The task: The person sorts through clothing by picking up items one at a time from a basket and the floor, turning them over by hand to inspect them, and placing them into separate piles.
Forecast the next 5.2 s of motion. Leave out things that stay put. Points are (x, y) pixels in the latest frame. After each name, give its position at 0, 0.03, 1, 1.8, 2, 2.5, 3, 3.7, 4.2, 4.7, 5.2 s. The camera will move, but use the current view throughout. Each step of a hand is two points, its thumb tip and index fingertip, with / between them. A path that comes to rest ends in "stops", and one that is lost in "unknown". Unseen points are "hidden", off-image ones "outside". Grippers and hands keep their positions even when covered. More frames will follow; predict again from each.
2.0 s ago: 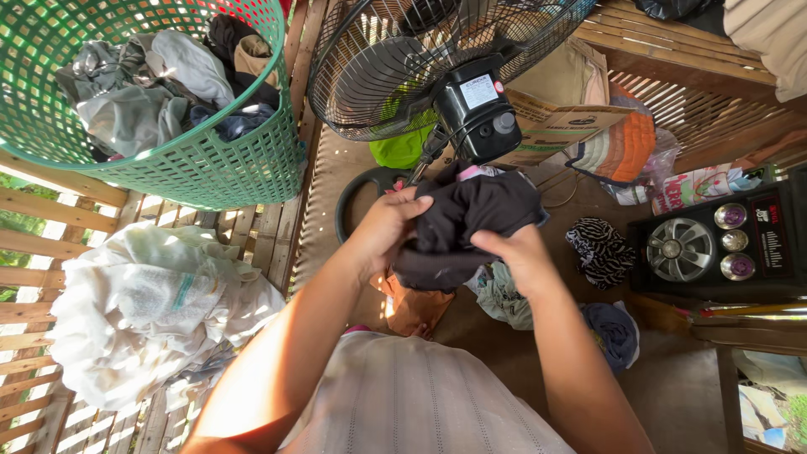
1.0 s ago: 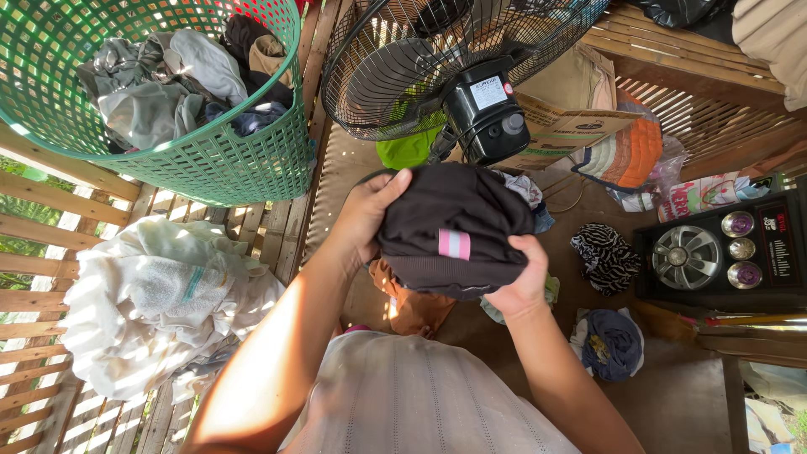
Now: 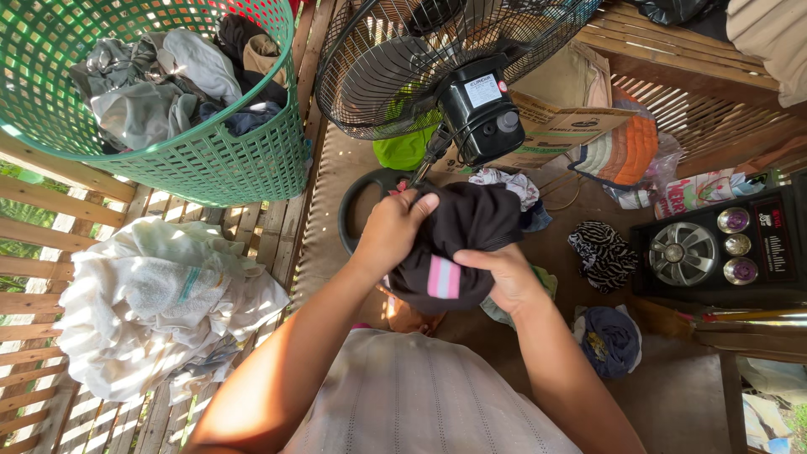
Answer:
black garment with pink and white stripes: (451, 242) (452, 242) (446, 242) (446, 253) (452, 257) (464, 246) (463, 253) (466, 245) (462, 243) (442, 246) (434, 241)
left hand: (435, 199)/(422, 214) (430, 193)/(427, 207) (434, 194)/(429, 184) (402, 202)/(419, 215) (413, 214)/(429, 229) (451, 238)/(451, 219) (454, 234)/(452, 239) (415, 229)/(422, 229) (427, 211)/(428, 204) (421, 182)/(434, 191) (427, 179)/(434, 192)
right hand: (462, 259)/(460, 217) (459, 260)/(460, 219) (450, 260)/(445, 246) (505, 243)/(465, 218) (504, 237)/(463, 219) (507, 235)/(473, 207) (487, 251)/(468, 228) (524, 234)/(482, 210) (505, 228)/(475, 210) (477, 241)/(458, 240) (481, 234)/(482, 230)

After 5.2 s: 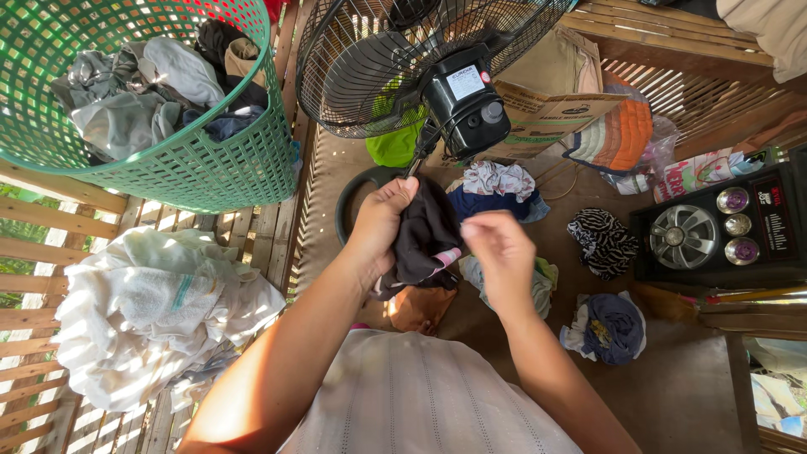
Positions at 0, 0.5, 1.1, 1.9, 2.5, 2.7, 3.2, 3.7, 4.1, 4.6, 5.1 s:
black garment with pink and white stripes: (422, 240) (412, 244) (443, 247) (445, 239) (444, 231) (440, 231) (450, 238) (443, 246) (438, 251) (447, 244) (456, 252)
left hand: (413, 178)/(421, 190) (393, 187)/(390, 204) (443, 240)/(438, 218) (424, 204)/(428, 202) (432, 233)/(432, 232) (429, 217)/(417, 216) (425, 249)/(434, 218) (429, 222)/(431, 215) (430, 209)/(434, 207) (436, 221)/(437, 219) (422, 225)/(423, 221)
right hand: (469, 230)/(470, 226) (464, 203)/(453, 209) (480, 201)/(461, 196) (495, 211)/(493, 233) (479, 210)/(477, 219) (476, 215)/(476, 228) (512, 218)/(506, 221) (500, 222)/(496, 219) (478, 239)/(470, 235) (473, 239)/(476, 228) (527, 216)/(521, 223)

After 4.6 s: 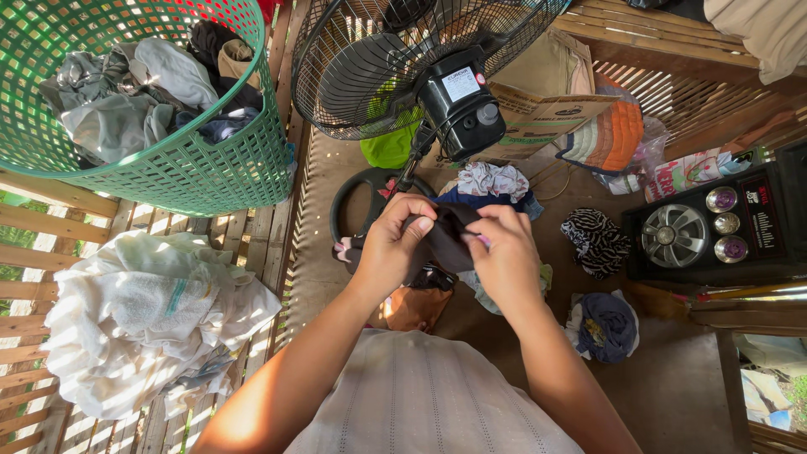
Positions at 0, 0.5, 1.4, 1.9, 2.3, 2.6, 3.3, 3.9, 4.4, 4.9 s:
black garment with pink and white stripes: (441, 245) (451, 252) (429, 240) (423, 230) (432, 234) (438, 241) (439, 239) (422, 249) (421, 246) (434, 236)
left hand: (430, 221)/(432, 219) (416, 225)/(417, 221) (420, 203)/(421, 217) (408, 194)/(411, 207) (403, 202)/(401, 209) (424, 208)/(419, 204) (423, 202)/(430, 217) (423, 197)/(427, 219) (412, 202)/(419, 222) (418, 199)/(410, 200)
right hand: (468, 239)/(471, 228) (521, 215)/(516, 223) (471, 227)/(478, 225) (464, 214)/(454, 208) (489, 200)/(458, 195) (502, 203)/(472, 195) (488, 211)/(485, 213) (435, 236)/(449, 222) (465, 225)/(458, 224) (489, 213)/(464, 204)

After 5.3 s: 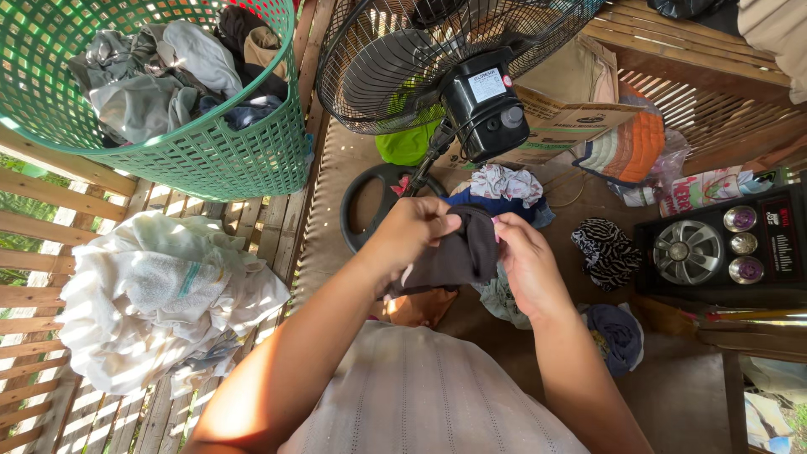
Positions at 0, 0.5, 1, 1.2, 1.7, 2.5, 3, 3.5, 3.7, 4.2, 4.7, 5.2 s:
black garment with pink and white stripes: (451, 253) (442, 253) (441, 241) (444, 241) (459, 248) (443, 257) (458, 226) (446, 207) (420, 218) (414, 224) (499, 152) (530, 196)
left hand: (461, 219)/(460, 225) (452, 204)/(459, 213) (426, 194)/(443, 206) (425, 202)/(435, 218) (455, 230)/(452, 226) (422, 252)/(440, 221) (458, 214)/(479, 167) (442, 181)/(451, 117) (405, 187)/(403, 142) (350, 233)/(362, 204) (416, 237)/(410, 221) (423, 201)/(422, 205)
right hand: (503, 226)/(493, 225) (459, 242)/(470, 237) (500, 219)/(489, 220) (506, 216)/(494, 211) (479, 233)/(480, 234) (489, 246)/(468, 238) (433, 269)/(454, 223) (440, 234)/(436, 233) (446, 224)/(435, 227) (491, 189)/(465, 177) (680, 127)/(659, 138) (704, 186)/(695, 200)

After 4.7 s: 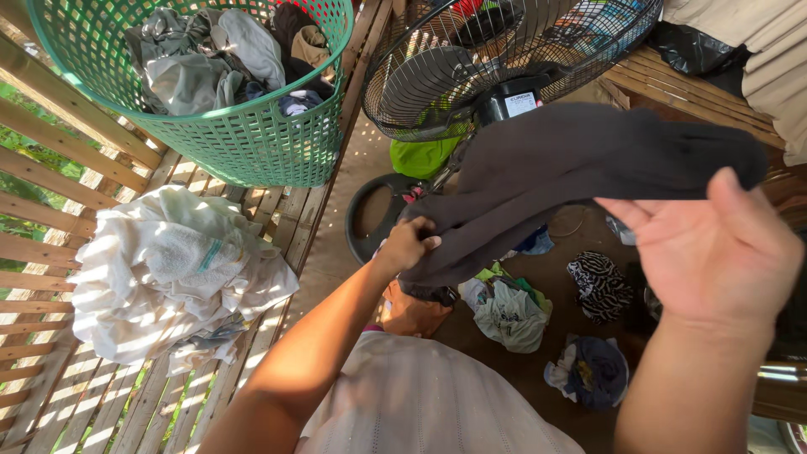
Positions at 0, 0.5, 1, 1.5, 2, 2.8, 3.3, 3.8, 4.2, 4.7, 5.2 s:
black garment with pink and white stripes: (536, 170) (559, 217) (525, 230) (501, 252) (503, 236) (521, 257) (506, 259) (486, 261) (467, 264) (460, 241) (461, 253)
left hand: (434, 242)/(430, 227) (448, 209)/(447, 212) (505, 188)/(515, 194) (521, 199)/(527, 198) (439, 167)/(449, 167) (496, 236)/(508, 227) (470, 263)/(475, 253) (480, 226)/(486, 216) (480, 219)/(485, 210) (446, 190)/(451, 185) (471, 233)/(478, 222)
right hand: (735, 167)/(713, 175) (737, 227)/(727, 239) (599, 255)/(593, 259) (513, 252)/(514, 258) (593, 241)/(594, 246) (599, 236)/(582, 223) (581, 243)/(577, 239) (533, 259)/(542, 249) (489, 248)/(503, 241) (503, 255)/(517, 256) (499, 226)/(487, 214)

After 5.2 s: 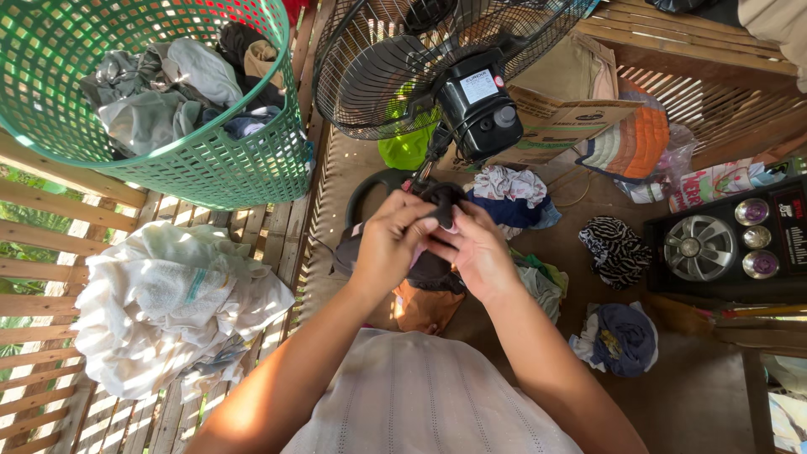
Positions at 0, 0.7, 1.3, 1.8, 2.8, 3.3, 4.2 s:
black garment with pink and white stripes: (426, 246) (448, 249) (450, 257) (428, 253) (443, 256) (455, 256) (441, 238)
left hand: (431, 225)/(437, 213) (446, 229)/(445, 217) (439, 234)/(439, 225) (442, 216)/(444, 215) (431, 227)/(434, 219) (453, 255)/(443, 228) (440, 212)/(445, 206)
right hand: (462, 213)/(452, 202) (484, 230)/(485, 198) (508, 249)/(498, 225) (493, 225)/(488, 218) (491, 217)/(496, 217) (512, 229)/(515, 227) (495, 248)/(500, 243)

